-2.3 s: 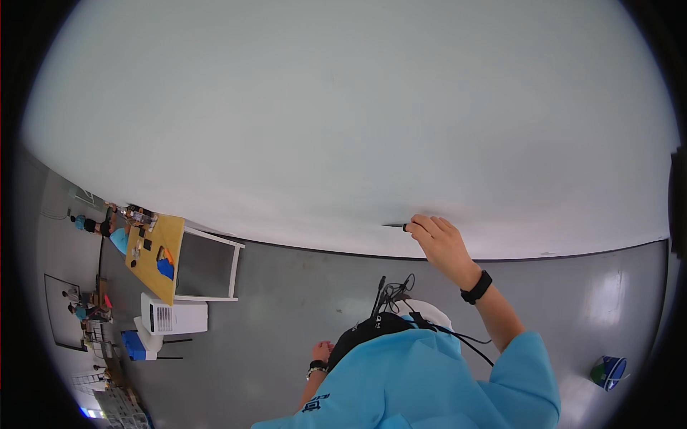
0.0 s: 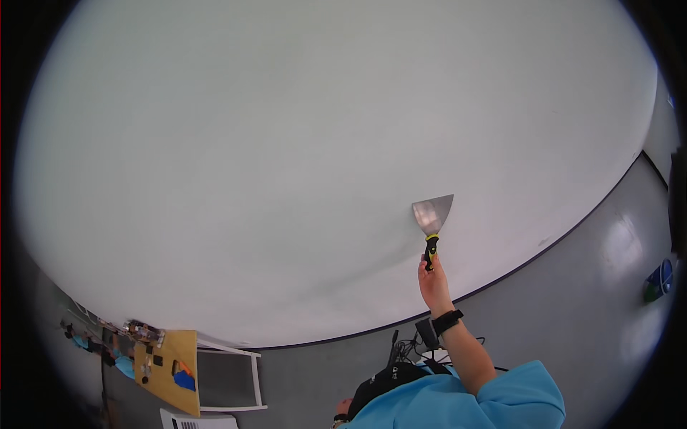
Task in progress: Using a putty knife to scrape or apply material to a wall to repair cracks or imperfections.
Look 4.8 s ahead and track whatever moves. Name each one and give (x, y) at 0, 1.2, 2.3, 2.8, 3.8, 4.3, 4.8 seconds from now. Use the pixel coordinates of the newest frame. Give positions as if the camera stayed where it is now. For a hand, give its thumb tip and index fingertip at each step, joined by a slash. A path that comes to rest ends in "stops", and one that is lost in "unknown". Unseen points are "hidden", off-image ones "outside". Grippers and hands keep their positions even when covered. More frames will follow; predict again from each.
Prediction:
putty knife with black and yellow handle: (432, 231) (404, 256) (370, 251) (382, 203) (380, 238) (359, 251) (352, 250)
left hand: (349, 395)/(353, 395) (358, 400)/(362, 400) (356, 398)/(362, 398) (356, 397)/(362, 397) (356, 399)/(362, 399) (360, 400)/(365, 400) (362, 400)/(367, 399)
right hand: (435, 254)/(429, 252) (408, 274)/(403, 278) (377, 276)/(380, 271) (379, 239)/(380, 247) (388, 262)/(390, 260) (377, 271)/(381, 263) (364, 272)/(368, 264)

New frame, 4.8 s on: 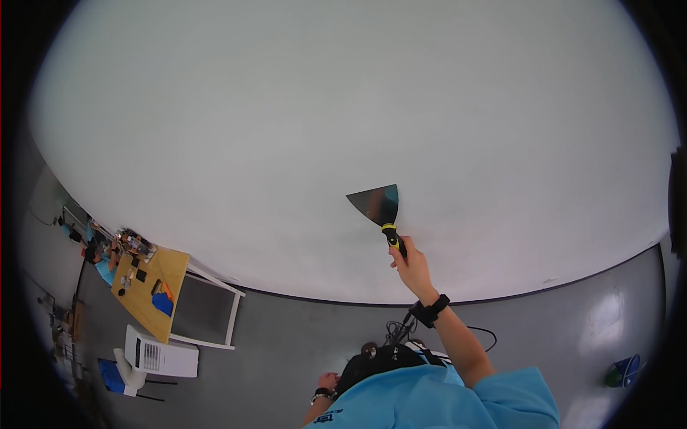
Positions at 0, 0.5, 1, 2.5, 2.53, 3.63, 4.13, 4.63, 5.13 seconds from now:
putty knife with black and yellow handle: (386, 222) (379, 225) (391, 247) (370, 210) (370, 208) (471, 160) (409, 182) (380, 187) (374, 169)
right hand: (391, 247)/(397, 241) (387, 248)/(391, 243) (403, 241)/(408, 230) (398, 218)/(406, 213) (398, 218)/(405, 213) (457, 193)/(447, 196) (406, 218)/(407, 221) (380, 221)/(383, 225) (370, 208)/(374, 211)

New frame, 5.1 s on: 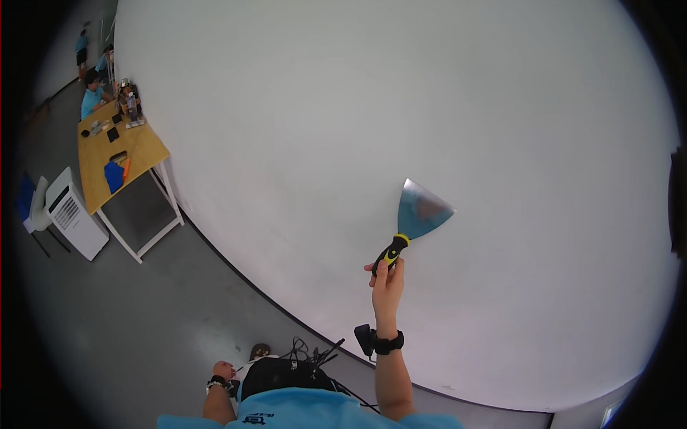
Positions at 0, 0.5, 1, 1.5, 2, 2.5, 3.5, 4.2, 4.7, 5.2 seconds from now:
putty knife with black and yellow handle: (406, 232) (431, 227) (368, 257) (357, 252) (347, 239) (332, 223) (283, 215) (277, 190) (298, 165) (260, 190)
left hand: (227, 361)/(232, 363) (226, 360)/(230, 362) (229, 363)/(233, 365) (228, 366)/(232, 367) (206, 363)/(211, 365) (194, 361)/(199, 364) (144, 302)/(148, 306) (152, 279)/(154, 284) (157, 268)/(158, 271) (123, 226)/(124, 228)
right hand: (382, 258)/(380, 262) (402, 247)/(396, 247) (363, 278)/(367, 275) (347, 274)/(350, 271) (331, 259)/(332, 258) (314, 239)/(313, 242) (270, 219)/(277, 225) (261, 201)/(272, 205) (270, 175)/(280, 180) (241, 176)/(237, 178)

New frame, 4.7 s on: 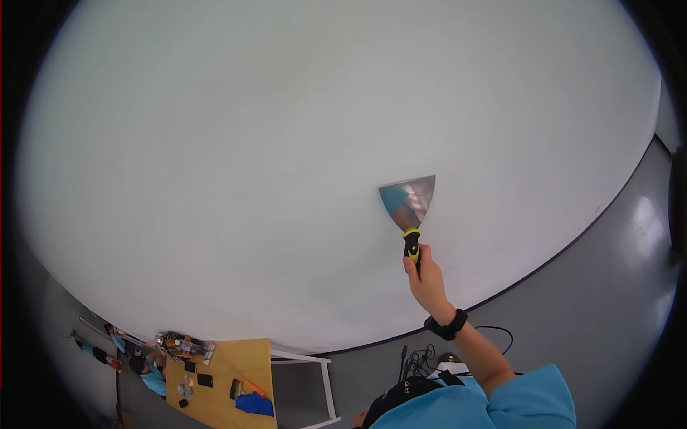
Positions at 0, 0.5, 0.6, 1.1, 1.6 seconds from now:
putty knife with black and yellow handle: (411, 225) (395, 275) (387, 277) (389, 259) (385, 263)
left hand: (364, 407)/(367, 407) (331, 424)/(330, 424) outside outside outside
right hand: (406, 257)/(413, 250) (371, 286)/(367, 291) (365, 285)/(357, 291) (367, 256)/(344, 263) (374, 259)/(347, 270)

